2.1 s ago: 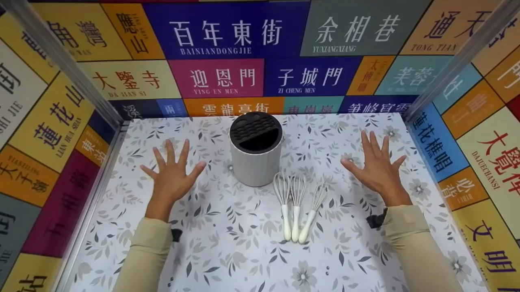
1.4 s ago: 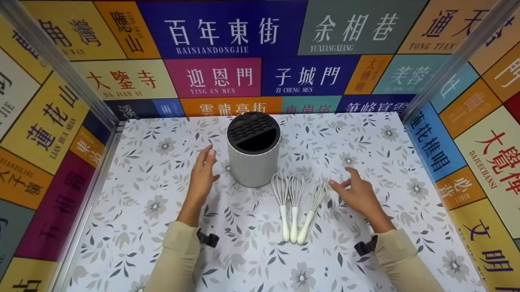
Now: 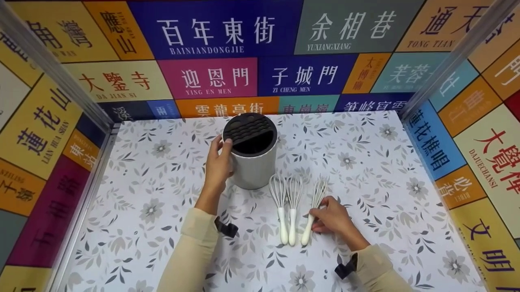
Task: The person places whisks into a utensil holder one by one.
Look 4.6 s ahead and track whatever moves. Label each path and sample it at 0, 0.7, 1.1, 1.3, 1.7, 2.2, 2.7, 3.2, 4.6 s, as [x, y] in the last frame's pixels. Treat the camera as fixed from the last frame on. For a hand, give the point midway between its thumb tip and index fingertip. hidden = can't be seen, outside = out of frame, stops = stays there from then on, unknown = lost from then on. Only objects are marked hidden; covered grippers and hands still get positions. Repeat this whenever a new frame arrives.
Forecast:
cream-handled wire whisk: [314, 212] [313, 192] [309, 170] [307, 156] [300, 130] [279, 107] [256, 124] [250, 134] [239, 144]
right hand: [319, 204] [319, 180] [314, 160] [312, 146] [303, 122] [283, 104] [259, 120] [254, 128] [297, 137]

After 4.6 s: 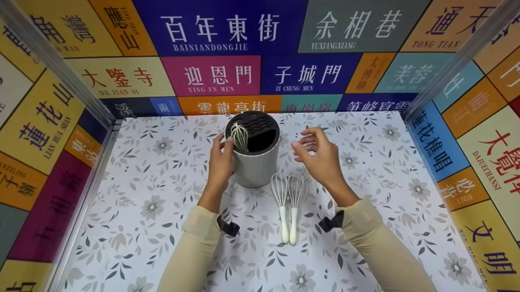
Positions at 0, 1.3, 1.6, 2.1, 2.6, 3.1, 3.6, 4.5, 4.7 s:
cream-handled wire whisk: [294, 209] [294, 209] [294, 209] [297, 207] [298, 198] [297, 181] [291, 147] [262, 116] [258, 124]
right hand: [300, 136] [300, 198] [299, 202] [301, 200] [302, 191] [300, 173] [294, 140] [266, 113] [262, 119]

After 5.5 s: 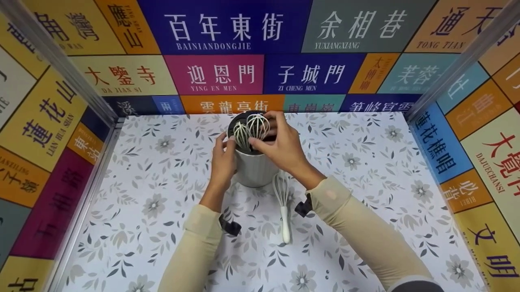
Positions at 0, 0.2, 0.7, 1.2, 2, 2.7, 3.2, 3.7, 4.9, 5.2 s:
right hand: [262, 125] [261, 121] [267, 122] [290, 135] [294, 178] [291, 191] [287, 199] [288, 203] [291, 200] [291, 195]

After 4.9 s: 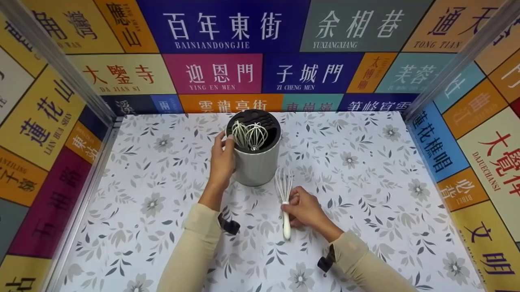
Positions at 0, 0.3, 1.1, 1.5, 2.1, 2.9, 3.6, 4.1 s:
cream-handled wire whisk: [285, 204] [286, 199] [302, 149] [298, 125] [289, 104] [276, 121] [274, 126] [270, 129]
right hand: [290, 198] [290, 193] [305, 146] [302, 123] [291, 104] [281, 115] stops

